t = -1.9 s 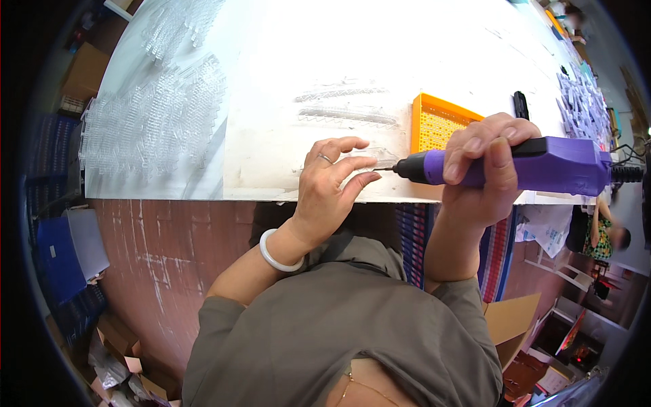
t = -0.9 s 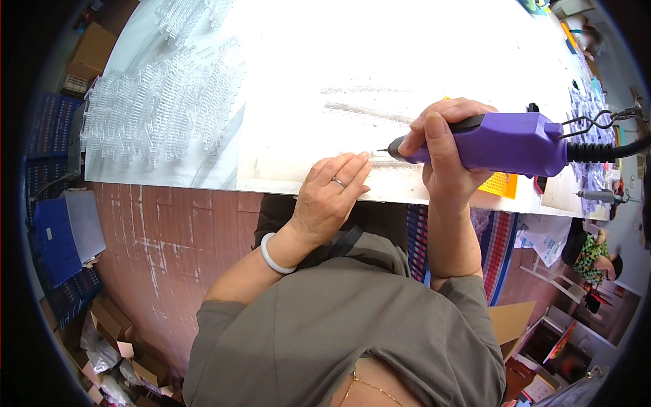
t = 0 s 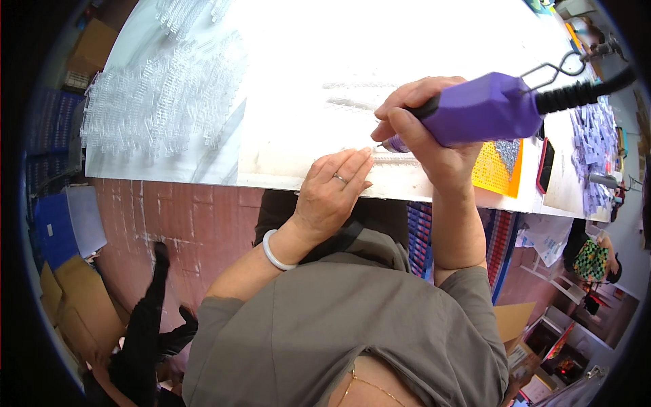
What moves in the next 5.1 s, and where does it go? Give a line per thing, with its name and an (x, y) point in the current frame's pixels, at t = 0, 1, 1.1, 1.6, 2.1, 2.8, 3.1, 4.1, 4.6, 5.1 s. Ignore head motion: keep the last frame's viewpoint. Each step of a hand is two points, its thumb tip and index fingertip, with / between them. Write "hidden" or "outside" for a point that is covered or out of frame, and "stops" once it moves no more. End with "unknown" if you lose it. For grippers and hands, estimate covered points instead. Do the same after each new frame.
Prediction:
purple electric screwdriver: (463, 114) (536, 147) (536, 148) (531, 151) (545, 168) (447, 116) (440, 113) (424, 119) (543, 209) (535, 200)
clear plastic ridged piece: (378, 158) (382, 154) (382, 155) (382, 154) (380, 156) (369, 161) (370, 158) (370, 160) (380, 138) (381, 110)
clear plastic ridged piece: (366, 104) (366, 104) (366, 104) (366, 104) (366, 104) (366, 104) (366, 104) (366, 104) (366, 104) (381, 96)
left hand: (364, 184)/(369, 160) (355, 186)/(365, 162) (355, 186)/(366, 162) (353, 185)/(367, 162) (357, 188)/(366, 164) (360, 193)/(366, 165) (359, 194)/(367, 166) (359, 191)/(364, 165) (364, 156)/(380, 135) (364, 123)/(379, 95)
right hand: (392, 109)/(408, 104) (511, 120)/(513, 119) (509, 120)/(512, 121) (501, 123)/(504, 126) (533, 137)/(541, 137) (391, 97)/(404, 92) (386, 94)/(395, 91) (337, 128)/(350, 101) (523, 190)/(538, 182) (507, 183)/(519, 174)

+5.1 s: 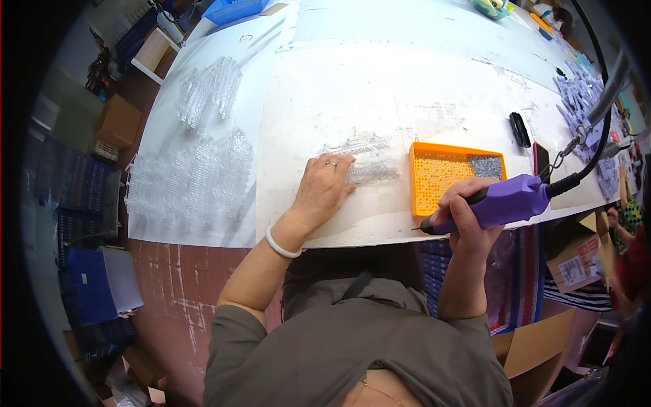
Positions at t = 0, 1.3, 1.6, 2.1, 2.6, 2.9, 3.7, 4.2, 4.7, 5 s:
purple electric screwdriver: (489, 207) (477, 213) (467, 217) (452, 212) (442, 212) (443, 211) (442, 214) (451, 213) (472, 218) (471, 216)
clear plastic ridged piece: (360, 173) (356, 132) (356, 88) stops
clear plastic ridged piece: (361, 161) (356, 128) (356, 84) stops
clear plastic ridged piece: (355, 146) (358, 122) (358, 80) stops
clear plastic ridged piece: hidden hidden hidden hidden hidden hidden (232, 161) (312, 175) (375, 224) (361, 226)
clear plastic ridged piece: hidden hidden hidden hidden hidden hidden (230, 157) (306, 170) (370, 216) (345, 184)
left hand: (350, 186)/(354, 161) (340, 142)/(348, 114) (346, 99)/(349, 73) (336, 105)/(344, 101) (163, 399)/outside (214, 205)/(185, 185) (242, 175)/(217, 155) (308, 200)/(299, 168) (365, 230)/(364, 207) (341, 194)/(339, 169)
right hand: (454, 201)/(465, 189) (433, 212)/(439, 210) (426, 220)/(431, 216) (408, 215)/(411, 211) (397, 220)/(409, 206) (406, 212)/(418, 199) (408, 214)/(415, 203) (415, 212)/(424, 201) (434, 214)/(447, 203) (433, 212)/(444, 204)

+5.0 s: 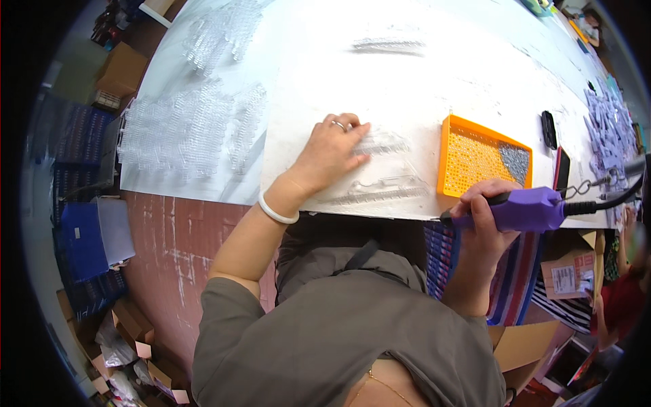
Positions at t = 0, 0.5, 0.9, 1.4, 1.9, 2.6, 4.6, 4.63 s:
purple electric screwdriver: (510, 213) (515, 212) (560, 202) (551, 164) (532, 107) (525, 104) (462, 59) (463, 60)
clear plastic ridged piece: (370, 146) (382, 157) stops
clear plastic ridged piece: hidden hidden (258, 107) (260, 115) (371, 125) (377, 122) (367, 121) (366, 121)
left hand: (364, 156)/(367, 128) (268, 119)/(254, 100) (251, 125)/(247, 104) (264, 118)/(267, 94) (359, 140)/(377, 124) (367, 131)/(385, 118) (386, 155)/(382, 124) (386, 155)/(381, 124)
right hand: (471, 198)/(485, 192) (482, 197)/(500, 187) (543, 180)/(549, 175) (527, 141)/(530, 137) (507, 87)/(509, 84) (499, 83)/(500, 84) (423, 48)/(427, 45) (423, 48)/(427, 45)

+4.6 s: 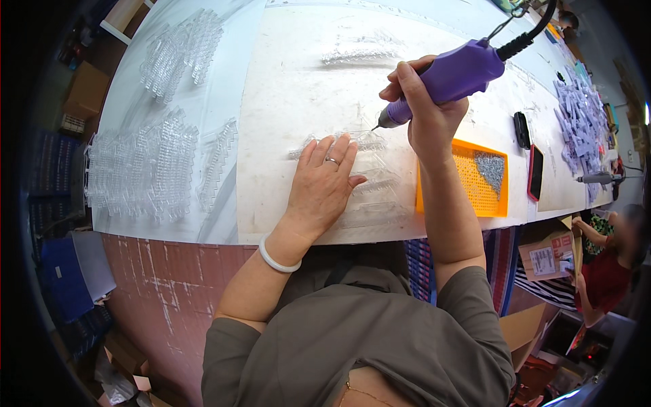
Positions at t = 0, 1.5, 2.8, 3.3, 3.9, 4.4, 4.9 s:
purple electric screwdriver: (445, 82) (483, 131) (454, 94) (443, 88) (522, 113) (509, 123) (505, 123)
left hand: (360, 178)/(354, 147) (363, 176)/(362, 172) (363, 174)/(363, 146) (364, 174)/(363, 145) (370, 175)/(359, 146) (371, 185)/(365, 151) (370, 188)/(366, 152)
right hand: (402, 70)/(406, 66) (428, 122)/(437, 113) (408, 80)/(411, 74) (398, 76)/(402, 75) (493, 85)/(494, 81) (486, 101)/(487, 101) (481, 101)/(485, 100)

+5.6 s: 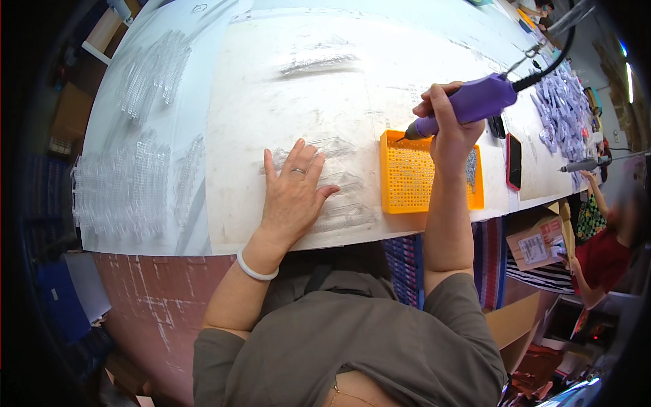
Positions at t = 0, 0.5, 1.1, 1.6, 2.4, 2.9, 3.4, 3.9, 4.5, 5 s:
purple electric screwdriver: (463, 108) (414, 82) (360, 83) (351, 81) (463, 95) (469, 112) (469, 113) (477, 110) (316, 90) (310, 92)
right hand: (435, 90)/(437, 90) (369, 70)/(372, 64) (309, 84)/(317, 79) (299, 87)/(303, 88) (436, 76)/(438, 72) (443, 93)/(444, 93) (442, 95)/(445, 94) (449, 89)/(456, 87) (264, 101)/(269, 94) (260, 104)/(265, 97)

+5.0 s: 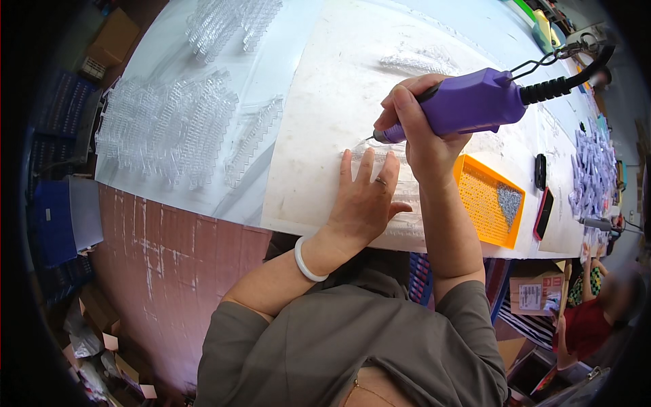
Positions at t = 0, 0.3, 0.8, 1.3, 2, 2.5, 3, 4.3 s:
purple electric screwdriver: (453, 108) (440, 89) (514, 119) (543, 174) (538, 168) (537, 167) (532, 194) (511, 175)
clear plastic ridged piece: (382, 155) (380, 153) (387, 155) (387, 139) stops
left hand: (406, 206)/(394, 169) (404, 206)/(394, 168) (406, 210)/(397, 166) (394, 190)/(397, 162) (386, 229)/(395, 202) (389, 236)/(397, 204) stops
right hand: (396, 95)/(405, 91) (379, 82)/(388, 81) (479, 89)/(482, 81) (532, 150)/(533, 148) (522, 147)/(525, 145) (516, 144)/(519, 143) (514, 175)/(518, 172) (471, 154)/(476, 154)

